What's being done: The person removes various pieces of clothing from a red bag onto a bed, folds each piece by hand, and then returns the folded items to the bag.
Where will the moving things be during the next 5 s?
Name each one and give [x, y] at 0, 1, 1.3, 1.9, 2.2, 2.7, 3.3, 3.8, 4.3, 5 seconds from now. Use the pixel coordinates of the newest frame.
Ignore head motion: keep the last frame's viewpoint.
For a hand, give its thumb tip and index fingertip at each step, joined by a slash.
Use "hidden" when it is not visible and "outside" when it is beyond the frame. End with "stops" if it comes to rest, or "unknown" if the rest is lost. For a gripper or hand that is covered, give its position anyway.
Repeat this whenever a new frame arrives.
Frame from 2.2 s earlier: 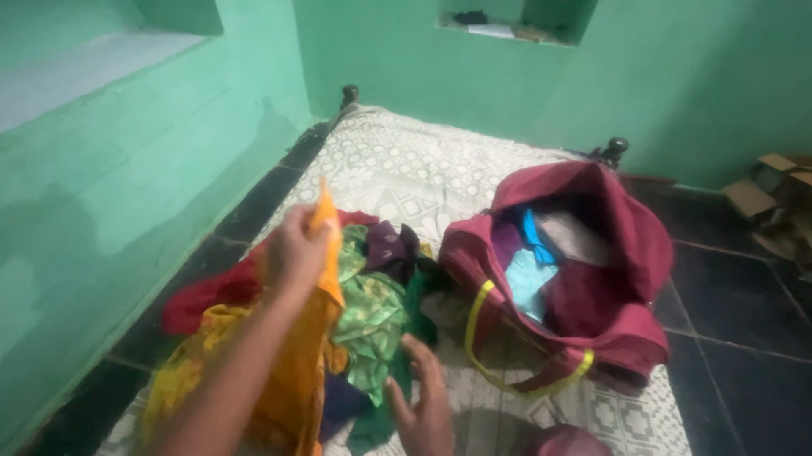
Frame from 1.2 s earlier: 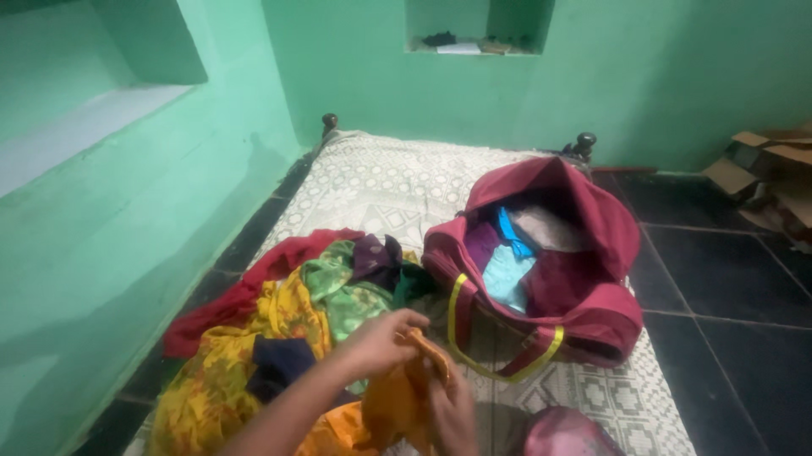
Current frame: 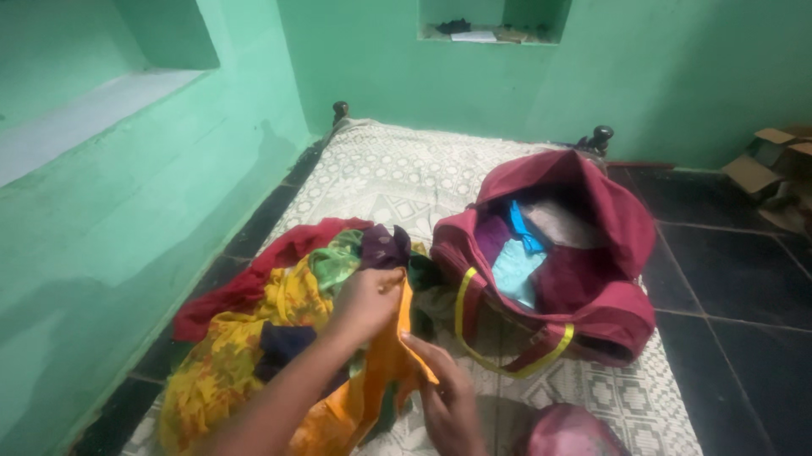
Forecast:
orange patterned blouse: [384, 365] [413, 340] [408, 350] [439, 352] [450, 321] [481, 247] [450, 247] [429, 268] [441, 286] [433, 215]
left hand: [397, 288]/[400, 270] [417, 288]/[411, 284] [423, 277]/[416, 269] [442, 275]/[437, 270] [449, 270]/[443, 252] [432, 293]/[436, 277] [417, 271]/[412, 266] [425, 266]/[426, 243] [423, 223]/[420, 206] [322, 258]/[332, 250]
right hand: [422, 376]/[406, 339] [407, 379]/[404, 349] [435, 351]/[431, 326] [448, 288]/[445, 262] [473, 262]/[473, 244] [497, 137]/[500, 140] [456, 128]/[449, 128] [423, 173]/[421, 167] [424, 195]/[418, 188] [484, 97]/[483, 95]

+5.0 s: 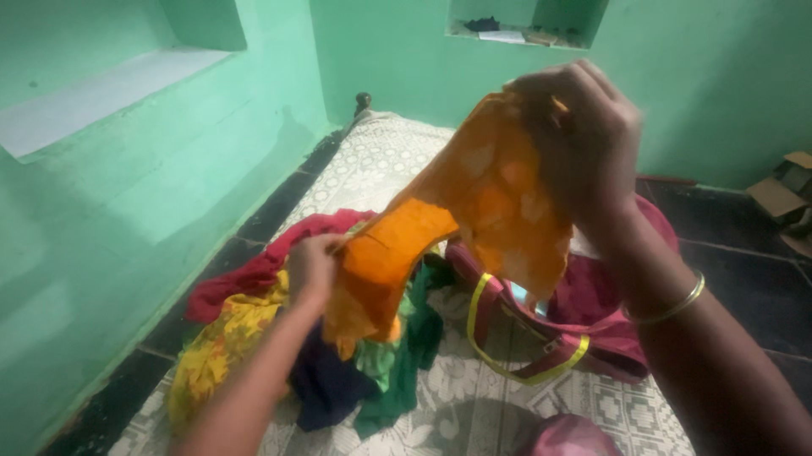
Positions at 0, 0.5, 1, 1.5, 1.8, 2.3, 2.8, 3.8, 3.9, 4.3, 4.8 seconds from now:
orange patterned blouse: [454, 209] [430, 211] [432, 208] [421, 204] [412, 206] [401, 171] [349, 243] [331, 282] [328, 281] [310, 286] [311, 284]
left hand: [336, 243]/[347, 236] [298, 236]/[303, 227] [301, 223]/[290, 220] [286, 215]/[293, 205] [285, 214]/[292, 201] [246, 172]/[234, 153] [212, 263]/[187, 257] [223, 371]/[209, 364] [218, 384]/[207, 377] [276, 383]/[263, 370] [266, 369]/[258, 361]
right hand: [524, 91]/[524, 89] [542, 107]/[546, 100] [558, 125]/[559, 125] [540, 152]/[543, 145] [532, 159]/[531, 155] [531, 140]/[539, 133] [448, 214]/[453, 202] [415, 334]/[412, 325] [410, 352]/[409, 340] [389, 375]/[384, 367] [381, 380]/[377, 374]

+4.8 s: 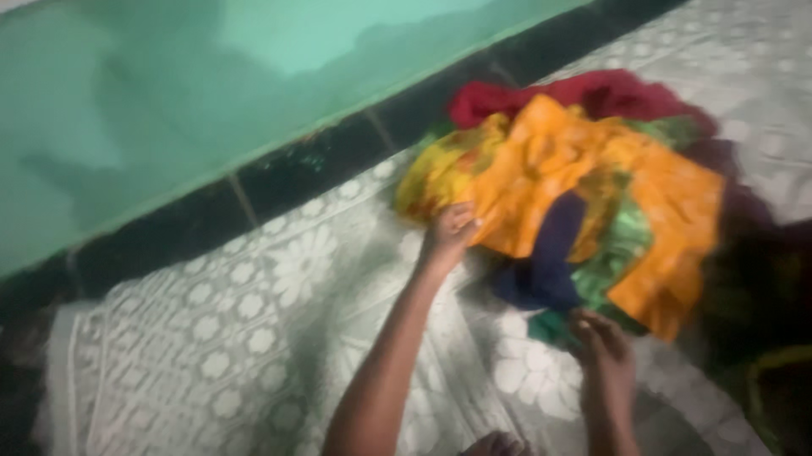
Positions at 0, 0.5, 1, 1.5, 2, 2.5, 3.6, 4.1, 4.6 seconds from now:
orange patterned blouse: [584, 171] [589, 175] [591, 176] [599, 182] [592, 178] [591, 184] [631, 205] [600, 196] [604, 189]
left hand: [479, 219]/[472, 204] [461, 235]/[458, 226] [483, 234]/[471, 228] [479, 208]/[467, 179] [466, 207]/[449, 178] [442, 209]/[435, 178] [536, 287]/[539, 283] [516, 279]/[518, 270] [463, 220]/[459, 215]
right hand: [587, 328]/[582, 316] [549, 274]/[550, 252] [534, 254]/[538, 250] [545, 277]/[541, 275] [522, 259]/[526, 244] [533, 273]/[531, 270] [562, 307]/[553, 294] [593, 319]/[587, 310] [638, 298]/[627, 291]

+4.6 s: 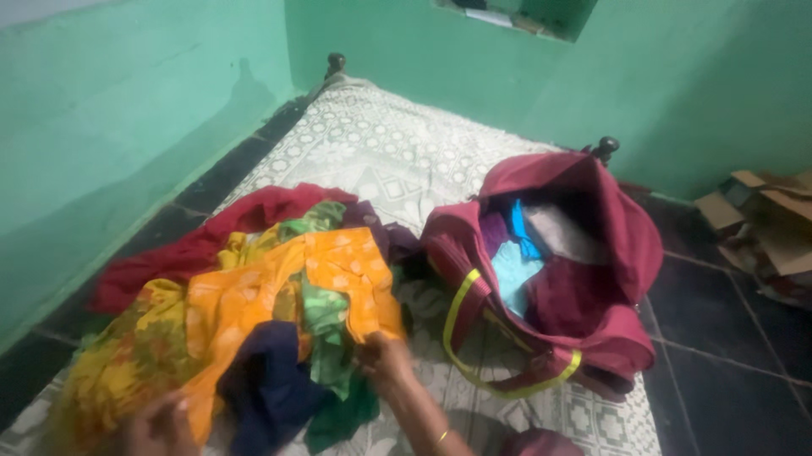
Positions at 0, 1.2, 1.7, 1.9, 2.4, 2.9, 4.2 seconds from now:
orange patterned blouse: [285, 279] [310, 405] [329, 412] [308, 418] [321, 416] [314, 383] [262, 393]
left hand: [182, 395]/[175, 394] [293, 342]/[288, 332] [292, 344]/[287, 333] [280, 340]/[266, 329] [288, 353]/[278, 340] [302, 374]/[286, 340] [170, 386]/[183, 341]
right hand: [369, 332]/[361, 332] [322, 329]/[314, 322] [316, 330]/[306, 321] [302, 348]/[289, 327] [311, 347]/[304, 333] [340, 335]/[334, 323] [372, 328]/[360, 314]

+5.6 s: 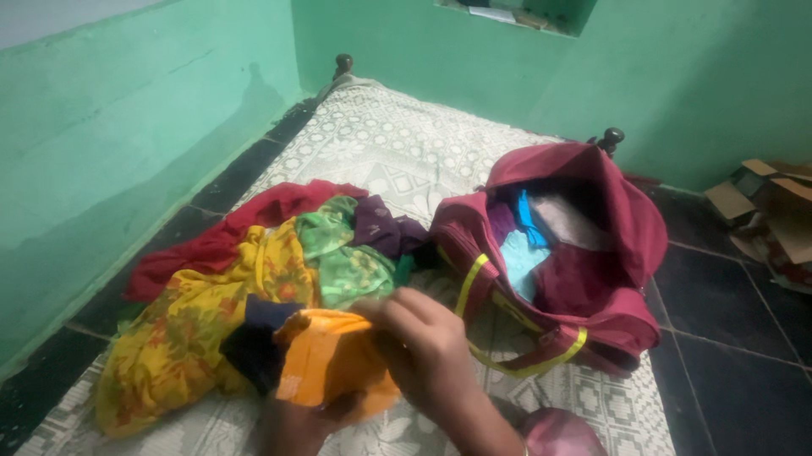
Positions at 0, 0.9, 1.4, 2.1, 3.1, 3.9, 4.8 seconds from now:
orange patterned blouse: [336, 361] [346, 336] [318, 376] [326, 408] [344, 379] [355, 359] [390, 381]
left hand: [355, 379]/[321, 326] [298, 352]/[307, 360] [286, 351]/[291, 356] [329, 367]/[314, 338] [305, 376]/[331, 367] [348, 406]/[345, 362] [416, 422]/[403, 365]
right hand: [373, 334]/[362, 305] [389, 318]/[351, 322] [359, 366]/[363, 347] [352, 415]/[359, 380] [339, 422]/[323, 382] [369, 376]/[358, 358] [458, 373]/[415, 354]

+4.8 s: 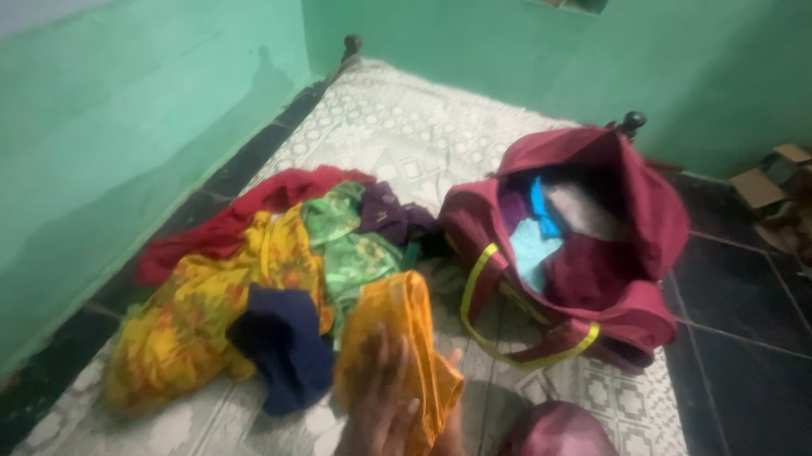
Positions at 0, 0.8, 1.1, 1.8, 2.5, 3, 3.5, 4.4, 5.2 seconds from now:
orange patterned blouse: [396, 361] [334, 337] [370, 336] [528, 294] [582, 226] [581, 280] [581, 284] [600, 281] hidden
left hand: [421, 403]/[409, 346] [265, 351]/[323, 311] [374, 371]/[370, 323] [392, 350]/[392, 320] [414, 326]/[415, 301] [418, 342]/[419, 316] [420, 348]/[420, 321] [337, 359]/[336, 334] [179, 406]/[171, 382]
right hand: [466, 355]/[423, 335] [381, 381]/[360, 324] [430, 360]/[389, 347] [586, 324]/[555, 288] [591, 248]/[584, 237] [602, 307]/[596, 305] [588, 287]/[585, 284] [540, 244]/[541, 227] [402, 344]/[396, 322]

